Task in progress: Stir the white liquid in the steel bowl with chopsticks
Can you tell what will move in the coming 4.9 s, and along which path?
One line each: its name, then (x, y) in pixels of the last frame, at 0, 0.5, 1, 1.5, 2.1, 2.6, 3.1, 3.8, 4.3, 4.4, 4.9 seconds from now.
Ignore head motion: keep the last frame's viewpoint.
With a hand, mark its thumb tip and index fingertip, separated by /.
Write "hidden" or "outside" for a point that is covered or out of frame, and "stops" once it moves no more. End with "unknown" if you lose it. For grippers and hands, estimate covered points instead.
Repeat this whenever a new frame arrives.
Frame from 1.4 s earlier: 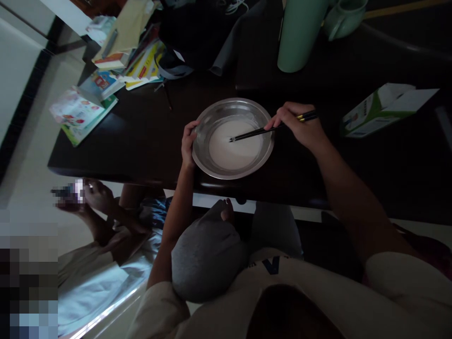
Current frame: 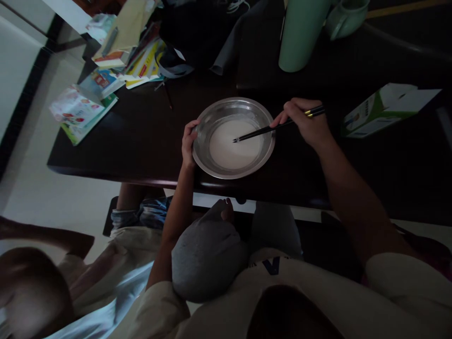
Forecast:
black chopsticks with gold bands: (279, 125) (281, 125) (288, 124) (284, 128) (271, 130) (279, 126) (287, 125) (273, 127) (278, 125) (288, 124) (286, 128)
right hand: (284, 102)/(281, 126) (285, 100)/(284, 124) (291, 95)/(287, 123) (286, 101)/(284, 127) (274, 111)/(275, 129) (282, 103)/(281, 125) (290, 97)/(287, 122) (278, 109)/(278, 127) (282, 104)/(281, 124) (291, 96)/(287, 122) (290, 97)/(287, 125)

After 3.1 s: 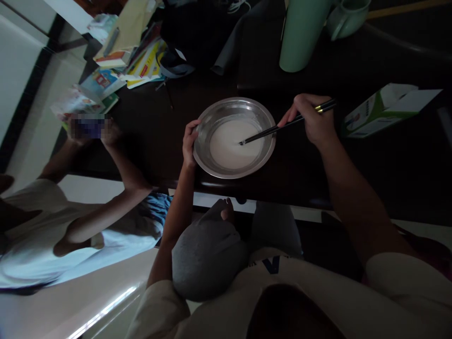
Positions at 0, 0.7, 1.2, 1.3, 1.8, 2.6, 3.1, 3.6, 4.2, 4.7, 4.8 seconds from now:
black chopsticks with gold bands: (287, 124) (274, 126) (279, 124) (289, 124) (286, 128) (286, 125) (279, 128) (266, 130) (271, 124) (274, 129) (266, 128)
right hand: (291, 96)/(288, 121) (278, 108)/(279, 127) (283, 103)/(282, 124) (291, 96)/(288, 122) (291, 97)/(288, 125) (291, 97)/(286, 122) (284, 102)/(281, 127) (272, 112)/(272, 131) (278, 102)/(275, 126) (283, 99)/(278, 127) (277, 106)/(274, 128)

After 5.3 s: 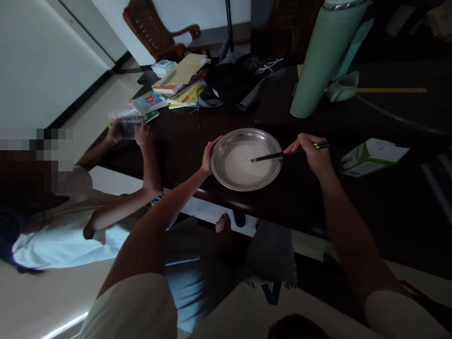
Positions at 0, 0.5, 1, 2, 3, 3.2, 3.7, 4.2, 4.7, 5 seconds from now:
black chopsticks with gold bands: (290, 153) (294, 157) (284, 151) (281, 150) (286, 155) (271, 158) (272, 155) (277, 151) (278, 151) (271, 162)
left hand: (210, 139)/(224, 138) (209, 140)/(224, 140) (207, 136)/(220, 135) (208, 137)/(222, 136) (211, 136)/(224, 135) (220, 133)/(231, 132) (220, 133)/(226, 140) (221, 133)/(228, 139) (221, 133)/(229, 136) (221, 134)/(229, 135)
right hand: (296, 135)/(291, 153) (303, 134)/(296, 155) (292, 133)/(289, 153) (286, 139)/(283, 154) (296, 134)/(291, 155) (278, 145)/(276, 159) (278, 146)/(277, 158) (281, 142)/(280, 155) (284, 141)/(281, 156) (277, 150)/(277, 164)

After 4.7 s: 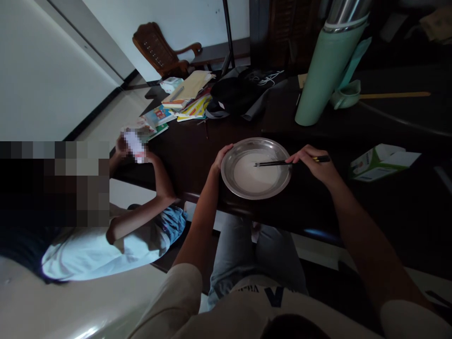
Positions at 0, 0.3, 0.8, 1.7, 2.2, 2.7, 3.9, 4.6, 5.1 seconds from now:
black chopsticks with gold bands: (292, 162) (286, 172) (287, 170) (288, 170) (289, 170) (289, 170) (286, 165) (306, 161) (302, 161)
right hand: (297, 152)/(294, 166) (292, 161)/(291, 173) (292, 161)/(291, 173) (294, 158)/(291, 172) (295, 157)/(292, 172) (297, 157)/(294, 171) (288, 160)/(284, 170) (315, 144)/(308, 163) (307, 148)/(302, 165)

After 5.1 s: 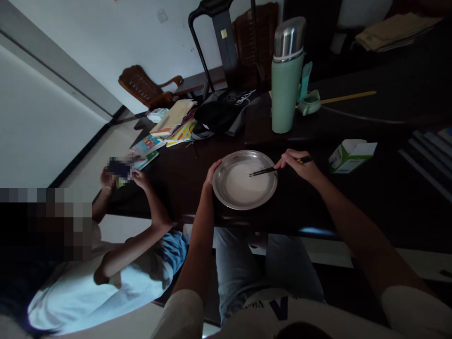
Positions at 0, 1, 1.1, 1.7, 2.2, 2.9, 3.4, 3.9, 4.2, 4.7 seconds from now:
black chopsticks with gold bands: (280, 167) (283, 167) (285, 171) (277, 175) (274, 177) (274, 169) (272, 170) (272, 171) (275, 173) (276, 174)
right hand: (281, 156)/(282, 170) (283, 155)/(284, 169) (287, 154)/(289, 170) (278, 162)/(280, 174) (275, 165)/(277, 177) (272, 163)/(272, 172) (272, 164)/(271, 173) (271, 165)/(271, 174) (276, 159)/(278, 173) (278, 161)/(280, 173)

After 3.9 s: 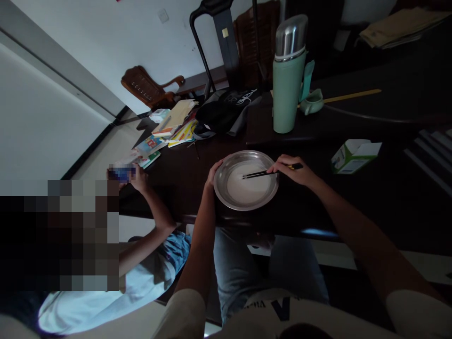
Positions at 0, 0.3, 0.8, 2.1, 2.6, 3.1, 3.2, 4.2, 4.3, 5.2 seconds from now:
black chopsticks with gold bands: (273, 171) (276, 174) (277, 174) (285, 169) (283, 170) (283, 169) (283, 172) (278, 176) (271, 178) (274, 177)
right hand: (273, 165)/(272, 174) (278, 160)/(279, 174) (279, 161)/(281, 174) (286, 152)/(288, 168) (286, 153)/(288, 169) (286, 154)/(288, 169) (285, 156)/(288, 171) (280, 160)/(283, 174) (274, 166)/(277, 177) (278, 162)/(280, 175)

